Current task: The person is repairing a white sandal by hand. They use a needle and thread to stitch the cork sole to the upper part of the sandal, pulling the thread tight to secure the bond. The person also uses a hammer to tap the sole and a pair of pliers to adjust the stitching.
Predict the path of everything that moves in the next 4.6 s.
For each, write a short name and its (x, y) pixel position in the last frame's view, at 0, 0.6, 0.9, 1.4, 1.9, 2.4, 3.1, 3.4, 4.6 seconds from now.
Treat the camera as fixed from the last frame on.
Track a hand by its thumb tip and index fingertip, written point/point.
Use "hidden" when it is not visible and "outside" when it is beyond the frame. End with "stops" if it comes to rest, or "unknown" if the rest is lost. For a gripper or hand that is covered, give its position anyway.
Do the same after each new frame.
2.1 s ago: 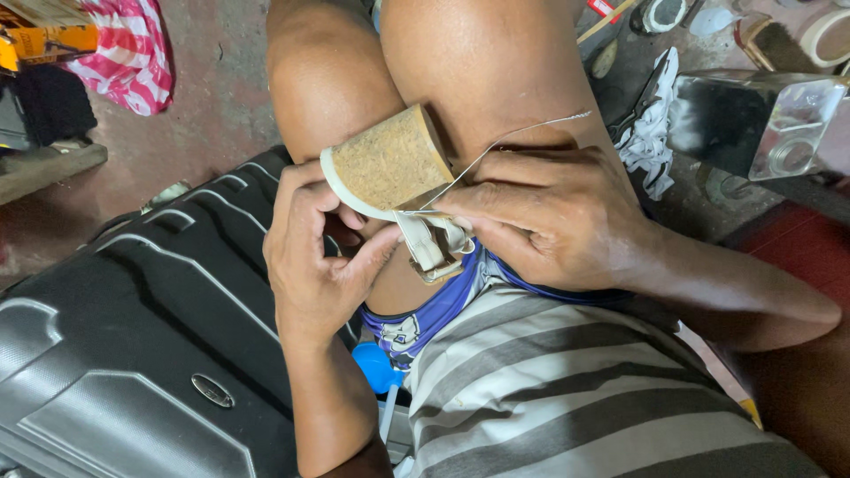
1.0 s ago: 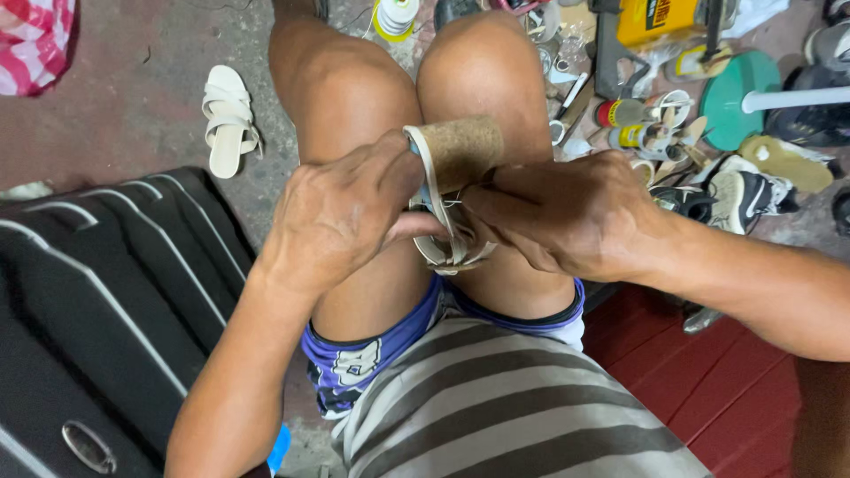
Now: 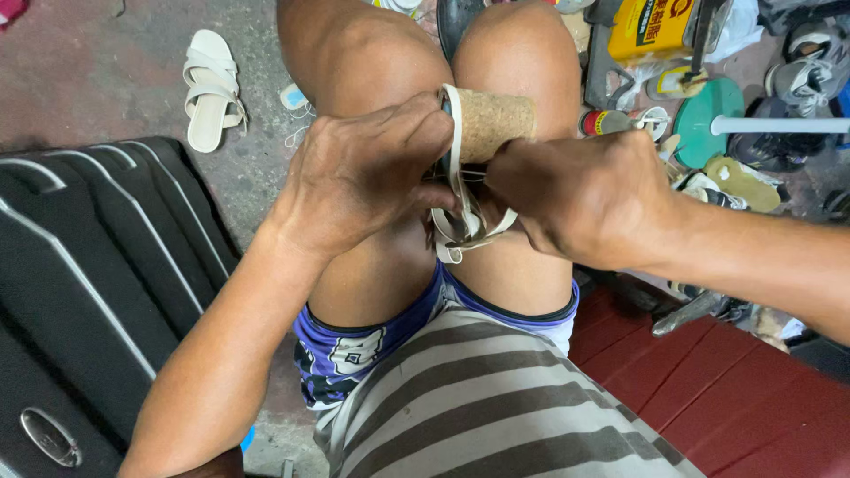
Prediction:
white sandal with cork heel: (470, 159) (468, 166) (467, 166) (467, 170) (465, 163) (459, 167) (437, 169) (445, 158) (439, 147)
wooden-handled stitching awl: (483, 174) (472, 176) (473, 180) (479, 175) (485, 170) (492, 164) (499, 167) (505, 174) (511, 161)
white thread: hidden hidden hidden hidden hidden (404, 157) (377, 174) (363, 183) (425, 176)
left hand: (459, 198)/(445, 135) (451, 202)/(438, 137) (450, 201)/(431, 137) (449, 209)/(428, 136) (451, 206)/(429, 138) (375, 191)/(360, 177) (387, 182)/(385, 180) (326, 184)/(336, 189) (400, 176)/(398, 167)
right hand: (512, 195)/(507, 173) (511, 198)/(504, 188) (504, 195)/(508, 175) (499, 206)/(498, 186) (482, 189)/(487, 171) (482, 190)/(503, 157) (499, 182)/(502, 147) (518, 189)/(510, 159) (523, 167)/(520, 151)

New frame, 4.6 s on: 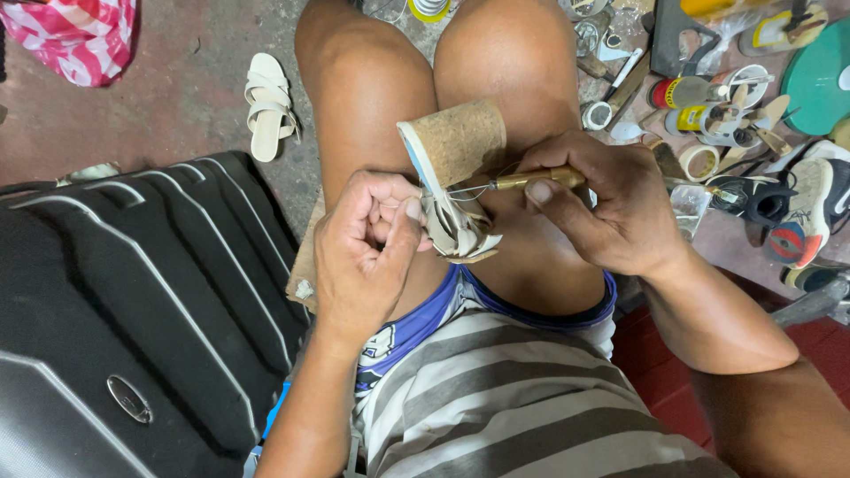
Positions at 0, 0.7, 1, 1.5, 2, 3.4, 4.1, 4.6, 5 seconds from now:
white sandal with cork heel: (450, 175) (446, 177) (449, 178) (451, 186) (448, 180) (479, 177) (472, 181) (466, 185) (476, 175)
wooden-handled stitching awl: (525, 181) (495, 191) (464, 197) (514, 174) (543, 178) (579, 231) (557, 219) (547, 225) (547, 221)
white thread: (458, 195) (454, 200) (460, 196) (470, 190) (482, 191) (511, 228) (489, 211) (480, 209) (491, 207)
left hand: (415, 206)/(413, 199) (415, 209)/(413, 187) (415, 206)/(416, 185) (424, 198)/(420, 189) (413, 200)/(402, 183) (505, 235)/(500, 217) (489, 222)/(474, 210) (457, 218)/(455, 201) (490, 230)/(486, 200)
right hand: (536, 187)/(534, 170) (519, 196)/(513, 172) (458, 215)/(484, 186) (461, 206)/(539, 168) (479, 216)/(558, 177) (521, 233)/(521, 217) (495, 219)/(490, 206) (503, 197)/(513, 191) (505, 191)/(511, 185)

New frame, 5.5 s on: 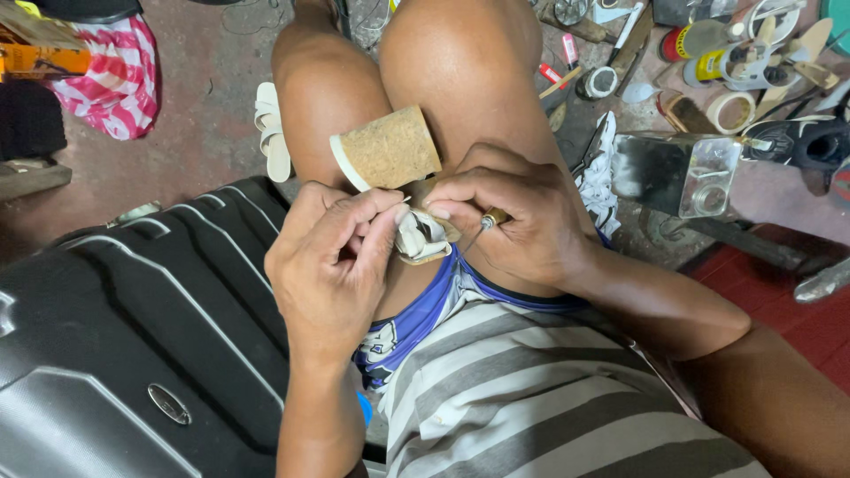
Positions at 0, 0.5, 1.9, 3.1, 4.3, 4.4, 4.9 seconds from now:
wooden-handled stitching awl: (489, 220) (475, 214) (480, 212) (481, 209) (521, 200) (540, 192) (567, 202)
white thread: (409, 200) (409, 202) (419, 204) (416, 203) (414, 198) (429, 197) (456, 184)
left hand: (398, 210)/(385, 187) (401, 212)/(386, 191) (409, 212)/(403, 191) (405, 211)/(399, 188) (361, 207)/(351, 191) (337, 206)/(330, 190) (376, 209)/(363, 199)
right hand: (435, 211)/(437, 196) (425, 212)/(428, 201) (428, 210)/(430, 201) (425, 212)/(434, 199) (455, 198)/(453, 189) (479, 190)/(479, 185) (505, 188)/(509, 163)

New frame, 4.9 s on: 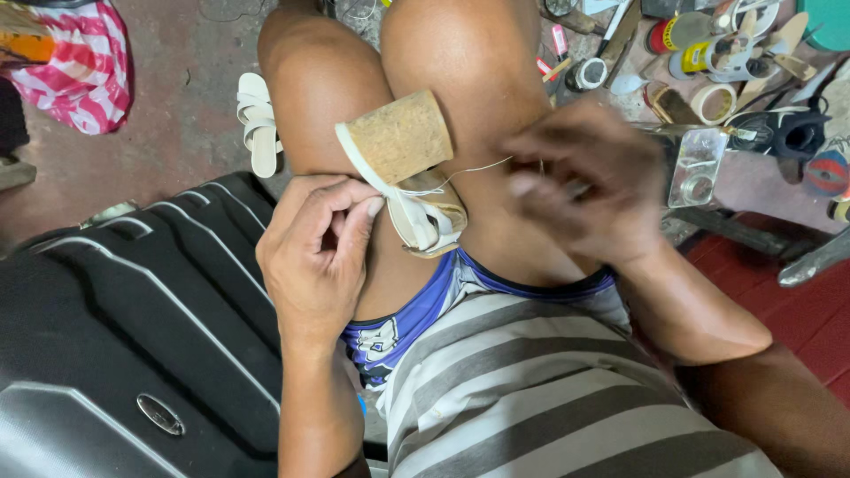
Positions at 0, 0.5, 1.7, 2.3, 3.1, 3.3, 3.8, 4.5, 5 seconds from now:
white sandal with cork heel: (406, 166) (404, 167) (391, 180) (400, 179) (405, 168) stops
wooden-handled stitching awl: (574, 190) (521, 203) (502, 204) (530, 178) (552, 133) (532, 137) (532, 128) (511, 145) (533, 120)
white thread: (458, 173) (427, 194) (336, 196) (423, 194) (423, 197) (413, 201) (418, 203) (429, 213) (415, 209)
left hand: (375, 200)/(361, 190) (370, 202)/(359, 183) (273, 190)/(292, 183) (330, 190)/(332, 191) (395, 204)/(344, 223) (396, 205)/(328, 237) (353, 207)/(342, 200) (398, 211)/(359, 220) (304, 191)/(288, 174)
right hand: (509, 176)/(513, 150) (486, 197)/(481, 167) (472, 195)/(479, 197) (491, 183)/(499, 189) (548, 138)/(535, 155) (529, 147)/(513, 157) (523, 138)/(517, 153) (481, 157)/(489, 174) (515, 118)/(509, 140)

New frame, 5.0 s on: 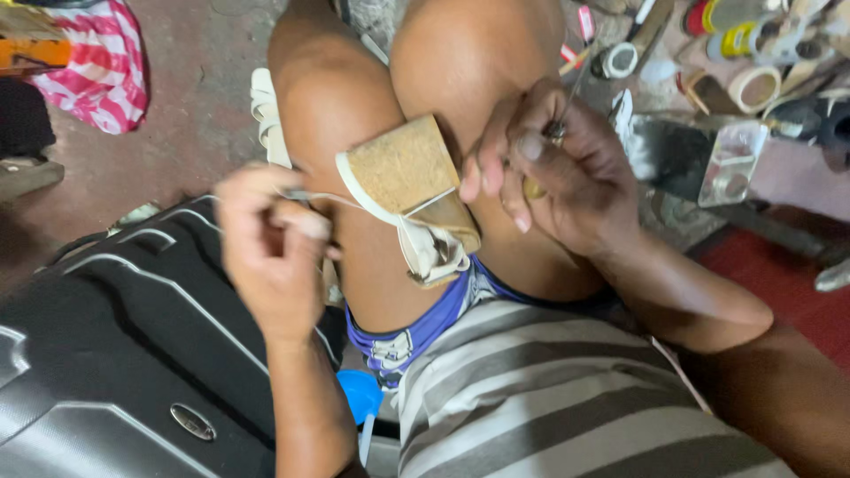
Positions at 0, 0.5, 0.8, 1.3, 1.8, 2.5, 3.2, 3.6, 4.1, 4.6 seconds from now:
white sandal with cork heel: (414, 194) (408, 203) (409, 196) (411, 194) (416, 185) (408, 189) (412, 192) (415, 187) (439, 182) (422, 186)
wooden-handled stitching awl: (552, 135) (553, 228) (464, 228) (457, 222) (455, 206) (432, 193) (456, 195) (457, 191) (513, 184) (498, 189)
white thread: (422, 206) (454, 175) (454, 175) (454, 175) (454, 175) (339, 146) (370, 128) (391, 140) (419, 156) (392, 199)
left hand: (307, 206)/(290, 189) (406, 238)/(357, 203) (406, 235)/(367, 201) (375, 235)/(364, 193) (416, 226)/(359, 174) (411, 211)/(363, 180) (432, 213)/(378, 160) (435, 218)/(378, 169) (342, 219)/(316, 207) (308, 245)/(321, 241)
right hand: (532, 134)/(526, 156) (515, 228)/(505, 213) (475, 239)/(468, 218) (471, 232)/(461, 208) (482, 208)/(463, 195) (456, 198)/(448, 196) (469, 191)/(469, 192) (450, 185)/(472, 185) (472, 189)/(511, 166) (458, 212)/(494, 179)

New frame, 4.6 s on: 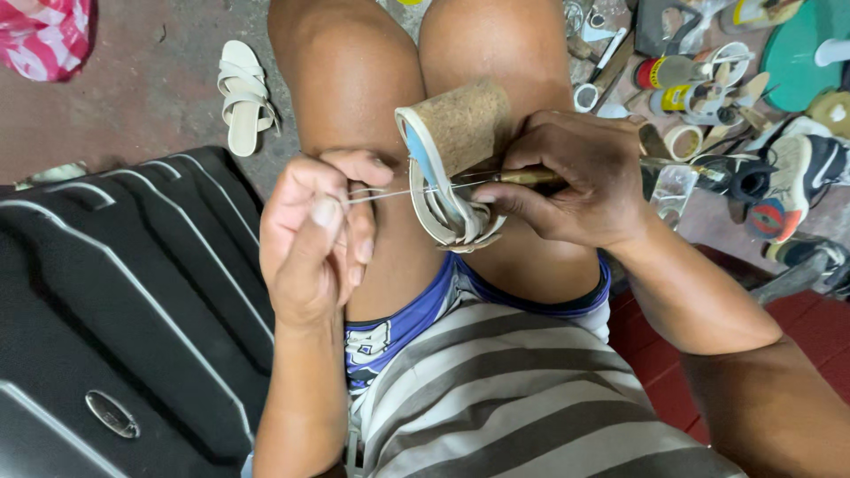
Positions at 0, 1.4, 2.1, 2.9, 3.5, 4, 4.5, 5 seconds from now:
white sandal with cork heel: (453, 159) (450, 161) (451, 163) (454, 163) (460, 159) (464, 160) (475, 163) (463, 165)
wooden-handled stitching awl: (518, 178) (509, 185) (509, 186) (483, 189) (526, 174) (546, 168) (560, 174) (566, 174)
white thread: (388, 194) (413, 198) (406, 196) (448, 193) (465, 187) (475, 184) (488, 192) (468, 199)
left hand: (328, 201)/(339, 202) (417, 208)/(409, 199) (404, 192)/(400, 185) (419, 207)/(406, 209) (434, 199)/(429, 191) (443, 201)/(438, 189) (452, 201)/(450, 190) (438, 197)/(433, 188)
right hand: (475, 197)/(516, 167) (471, 206)/(503, 181) (477, 207)/(510, 182) (471, 213)/(506, 178) (464, 207)/(542, 165) (481, 210)/(558, 162) (501, 223)/(576, 179) (529, 194)/(554, 168)

